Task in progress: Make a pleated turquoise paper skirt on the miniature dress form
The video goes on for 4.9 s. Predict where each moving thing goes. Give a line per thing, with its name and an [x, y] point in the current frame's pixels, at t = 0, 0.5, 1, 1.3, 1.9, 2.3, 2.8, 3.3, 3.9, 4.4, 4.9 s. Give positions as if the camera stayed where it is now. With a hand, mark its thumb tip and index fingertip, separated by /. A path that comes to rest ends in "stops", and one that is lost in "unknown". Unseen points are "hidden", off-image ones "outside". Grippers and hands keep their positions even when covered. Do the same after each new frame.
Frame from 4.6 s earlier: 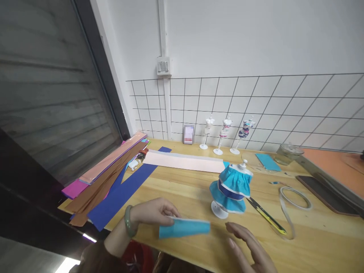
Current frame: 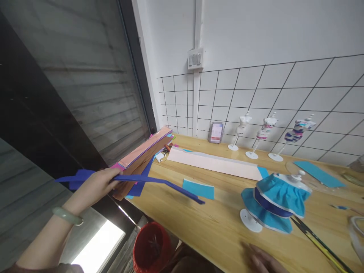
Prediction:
long dark blue paper strip: [134, 178] [198, 214] [205, 216] [203, 215] [199, 215] stops
left hand: [122, 180]/[121, 181] [171, 191]/[174, 194] [180, 199]/[189, 198] [192, 225]/[197, 210] [221, 238]/[220, 230] [218, 229]/[216, 229] [221, 227]/[214, 227] [221, 228]/[214, 227] [222, 228]/[215, 226] [222, 229]/[214, 226] [224, 230]/[214, 226]

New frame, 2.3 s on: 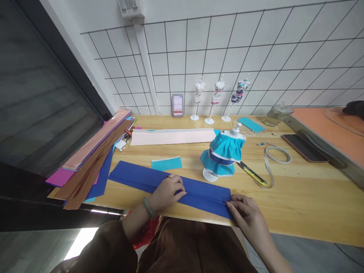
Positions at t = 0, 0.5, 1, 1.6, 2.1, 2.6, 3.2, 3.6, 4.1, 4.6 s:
left hand: [186, 193]/[184, 194] [188, 191]/[183, 193] [188, 191]/[183, 193] [189, 191]/[183, 192] [189, 192]/[183, 192] [191, 192]/[183, 192] [195, 194]/[184, 193] [198, 195]/[185, 192] stops
right hand: [229, 205]/[227, 207] [228, 203]/[229, 207] [227, 203]/[229, 208] [227, 203]/[229, 207] [227, 203]/[229, 208] [228, 203]/[230, 209] [227, 203]/[231, 209] [231, 209]/[229, 204] [196, 218]/[195, 203] [191, 219]/[197, 201]

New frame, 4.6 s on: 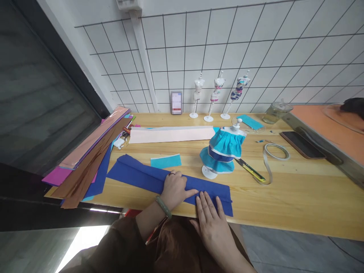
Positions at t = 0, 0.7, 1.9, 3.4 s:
left hand: [199, 190]/[185, 189] [198, 192]/[185, 189] [169, 183]/[162, 183] [168, 183]/[162, 182]
right hand: [190, 216]/[196, 198] [205, 222]/[210, 202] [205, 223]/[207, 204] [183, 222]/[190, 198]

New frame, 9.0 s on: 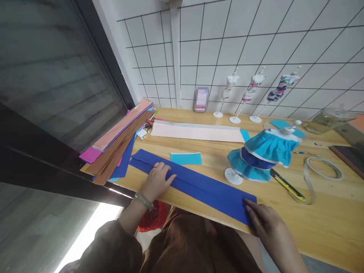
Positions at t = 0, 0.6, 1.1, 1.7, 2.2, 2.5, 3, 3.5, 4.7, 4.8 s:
left hand: [174, 175]/[171, 172] [179, 174]/[171, 170] [182, 177]/[172, 171] [190, 181]/[174, 173] [180, 176]/[171, 170] [176, 174]/[172, 170] [194, 195]/[194, 182] [221, 217]/[222, 196] [219, 215]/[223, 200] [219, 215]/[223, 200]
right hand: [247, 211]/[244, 203] [253, 211]/[250, 202] [252, 211]/[250, 202] [205, 206]/[201, 194] [201, 214]/[204, 196] [211, 218]/[214, 199] [226, 220]/[229, 203] [254, 209]/[250, 200] [233, 225]/[231, 205] [238, 228]/[237, 207]

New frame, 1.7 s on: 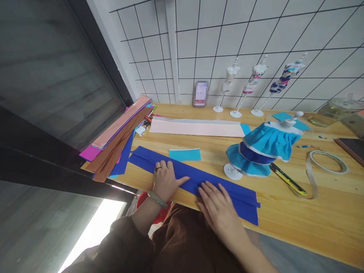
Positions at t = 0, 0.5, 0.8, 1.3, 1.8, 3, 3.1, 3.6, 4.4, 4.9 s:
left hand: [189, 177]/[172, 169] [179, 172]/[170, 166] [175, 170]/[171, 167] [192, 191]/[192, 177] [219, 212]/[221, 191] [217, 211]/[222, 195] [217, 211]/[222, 195] unknown
right hand: [203, 202]/[199, 190] [199, 209]/[202, 192] [209, 213]/[212, 195] [225, 215]/[227, 199] [253, 204]/[249, 196] [232, 220]/[229, 201] [237, 222]/[236, 202] [258, 211]/[255, 199] [254, 206]/[255, 194] [224, 216]/[220, 202]

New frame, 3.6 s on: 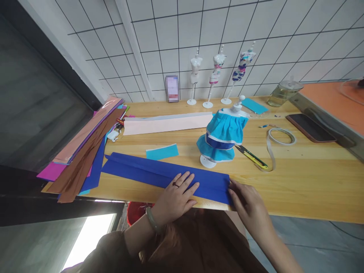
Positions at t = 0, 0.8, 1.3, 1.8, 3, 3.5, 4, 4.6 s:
long dark blue paper strip: [166, 175] [165, 175] [165, 175] [168, 175] [172, 177] [173, 178] [171, 177] [170, 177]
right hand: [231, 193]/[228, 182] [228, 189]/[228, 178] [202, 206]/[196, 194] [213, 210]/[210, 195] unknown

